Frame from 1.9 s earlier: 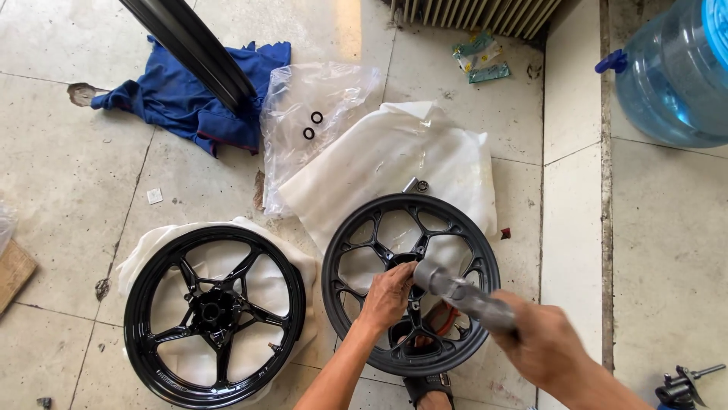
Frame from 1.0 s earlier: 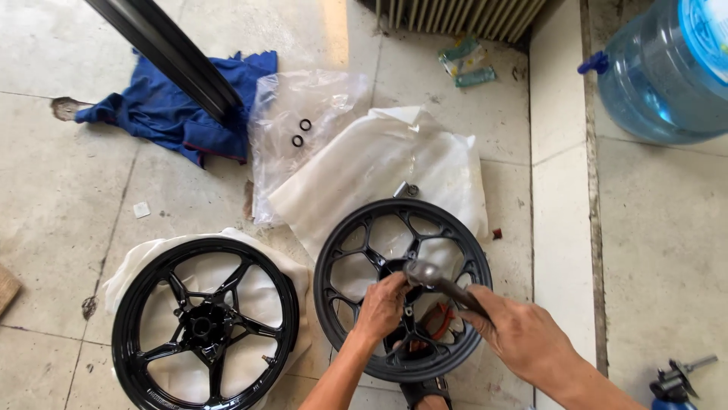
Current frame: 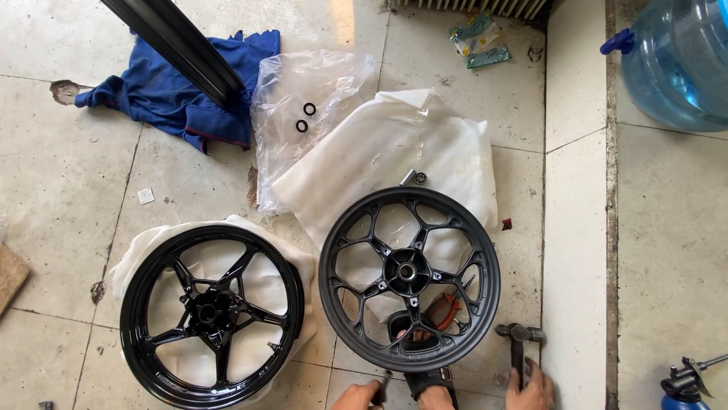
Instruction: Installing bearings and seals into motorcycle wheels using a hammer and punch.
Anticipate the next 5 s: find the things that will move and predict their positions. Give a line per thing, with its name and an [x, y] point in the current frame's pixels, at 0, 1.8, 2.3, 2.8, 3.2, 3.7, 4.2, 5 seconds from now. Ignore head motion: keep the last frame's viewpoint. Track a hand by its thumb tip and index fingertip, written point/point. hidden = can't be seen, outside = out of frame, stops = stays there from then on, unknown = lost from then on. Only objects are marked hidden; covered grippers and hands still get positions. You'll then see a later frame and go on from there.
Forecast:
long dark steel punch: [382, 387] hidden [368, 402] stops
matte grey Y-spoke wheel: [408, 278] [266, 180] [383, 153] [377, 154] [403, 175] [383, 190] stops
metal spacer tube: [407, 178] hidden [429, 240] hidden hidden hidden [397, 291] [408, 292]
dark steel bearing: [420, 178] hidden [435, 245] hidden hidden hidden hidden [432, 291]
left hand: [380, 404]/[381, 399] [291, 267]/[241, 228] [352, 229]/[322, 175] [361, 217]/[343, 171] [399, 240]/[405, 241] [368, 262]/[382, 257] [347, 287]/[368, 265] [319, 364]/[316, 337]
right hand: [513, 372]/[526, 359] [319, 152]/[306, 139] [432, 251]/[430, 233] [396, 281]/[389, 272] [401, 279]/[397, 272] [410, 295]/[401, 281] [415, 294]/[406, 278] [332, 350]/[325, 312]

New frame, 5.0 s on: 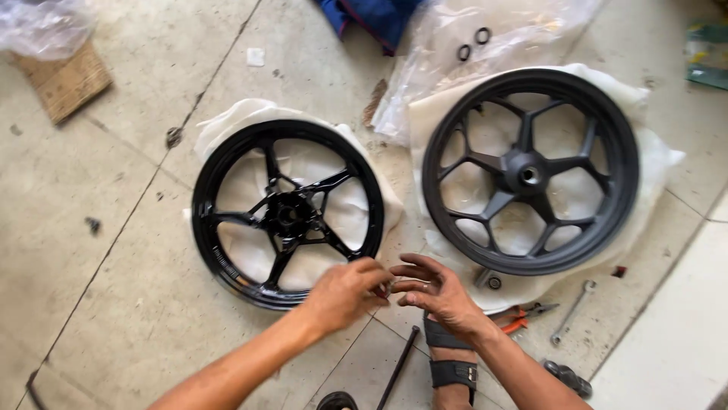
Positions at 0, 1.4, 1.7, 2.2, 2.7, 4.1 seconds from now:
ball-peen hammer: [568, 379] [555, 403] [574, 391] [585, 399] [398, 252] [298, 219]
red-sealed bearing: [383, 290] [293, 226] [296, 217] [296, 226] [301, 220] [297, 211]
left hand: [386, 304]/[394, 278] [287, 230]/[289, 214] [294, 221]/[294, 217] [293, 231]/[295, 218] [304, 224]/[298, 212] [302, 220]/[294, 203]
right hand: [406, 298]/[404, 256] [561, 370]/[569, 361] outside outside [428, 280]/[428, 257] [332, 231]/[334, 215]

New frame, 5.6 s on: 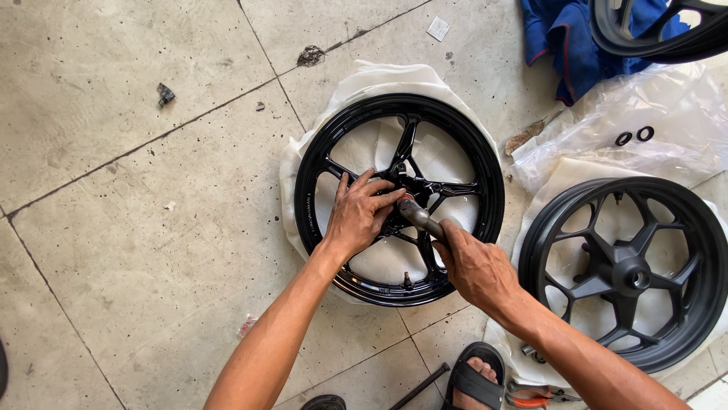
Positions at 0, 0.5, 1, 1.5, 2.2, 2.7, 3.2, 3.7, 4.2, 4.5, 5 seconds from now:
ball-peen hammer: [427, 223] [437, 217] [438, 221] [430, 201] [439, 204] [421, 217] [433, 196] [423, 213] [455, 199] [431, 204] [439, 214]
left hand: [391, 208]/[404, 194] [399, 212]/[403, 193] [403, 212]/[403, 193] [402, 212]/[382, 169] stops
right hand: [438, 243]/[441, 229] [445, 236]/[447, 223] [444, 240]/[447, 229] [436, 222]/[441, 216] [441, 226]/[447, 212] [436, 242]/[441, 233] [441, 214]/[451, 219] [434, 235]/[441, 225] [453, 222]/[465, 222] [435, 231]/[449, 224] [442, 232]/[455, 228]

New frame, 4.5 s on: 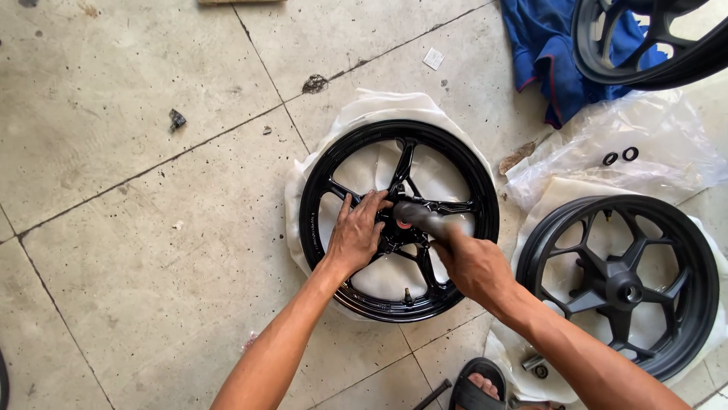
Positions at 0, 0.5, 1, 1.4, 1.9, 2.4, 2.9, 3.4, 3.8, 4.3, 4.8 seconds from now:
ball-peen hammer: [430, 222] [438, 231] [418, 219] [514, 303] [600, 382] [582, 344] [530, 301] [476, 253] [480, 236] [559, 266] [528, 248]
long dark steel punch: [432, 395] [432, 395] [432, 395] [432, 395] outside [456, 262] [430, 224] [419, 234] [419, 228] [431, 233] [435, 234]
left hand: [381, 227]/[385, 192] [380, 226]/[384, 192] [376, 228]/[382, 194] [416, 380]/[421, 369] outside [420, 257]/[432, 252] [409, 226]/[421, 210] [407, 225]/[415, 214] [412, 222]/[416, 213] [416, 226]/[420, 216] [420, 225]/[422, 217]
right hand: [434, 248]/[448, 241] [441, 249]/[453, 245] [429, 242]/[441, 241] [512, 327]/[525, 316] [588, 396]/[579, 402] [569, 364]/[562, 373] [524, 332]/[524, 330] [485, 292]/[495, 278] [497, 277]/[497, 268] [557, 329]/[560, 305] [529, 292]/[535, 286]

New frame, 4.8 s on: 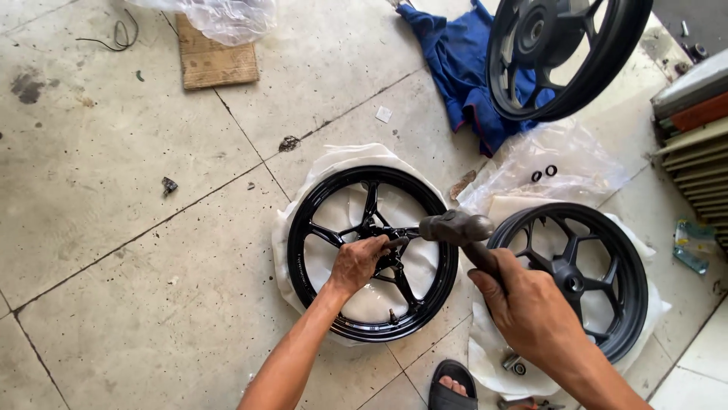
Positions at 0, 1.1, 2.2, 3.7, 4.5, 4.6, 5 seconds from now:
ball-peen hammer: [470, 243] [444, 257] [440, 246] [489, 264] [465, 239] [466, 258] [490, 253]
long dark steel punch: [396, 243] [392, 245] [396, 248] [389, 243] [398, 236] [387, 261] [397, 248]
right hand: [476, 277]/[481, 273] [454, 293]/[461, 285] [446, 277]/[456, 286] [487, 295]/[489, 294] [535, 283]/[538, 270] [479, 286]/[487, 280] [489, 286]/[491, 291]

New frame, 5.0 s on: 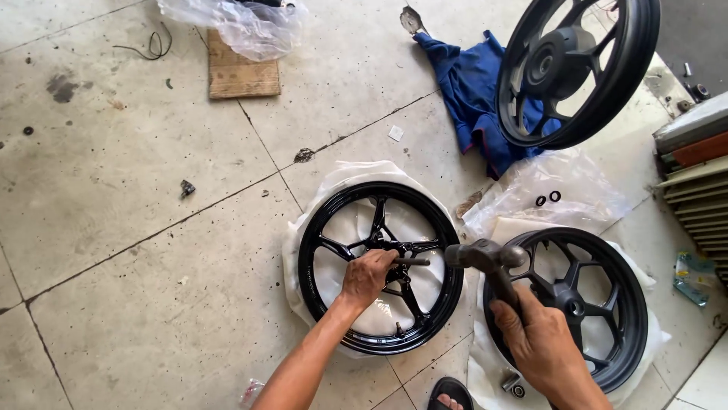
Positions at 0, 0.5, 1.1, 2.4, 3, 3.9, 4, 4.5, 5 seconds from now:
ball-peen hammer: [496, 273] [592, 366] [516, 265] [457, 269] [479, 273] [462, 288] [469, 280] [460, 277] [462, 273]
long dark steel punch: [408, 262] [411, 256] [409, 256] [400, 258] [410, 260] [406, 278] [408, 265] [405, 264] [407, 258]
right hand: [494, 306]/[495, 310] [665, 337]/[636, 333] [509, 305]/[510, 303] [475, 308]/[479, 299] [479, 312]/[482, 312] [472, 317]/[479, 320] [476, 315]/[481, 319] [470, 312]/[479, 315] [476, 305]/[481, 310]

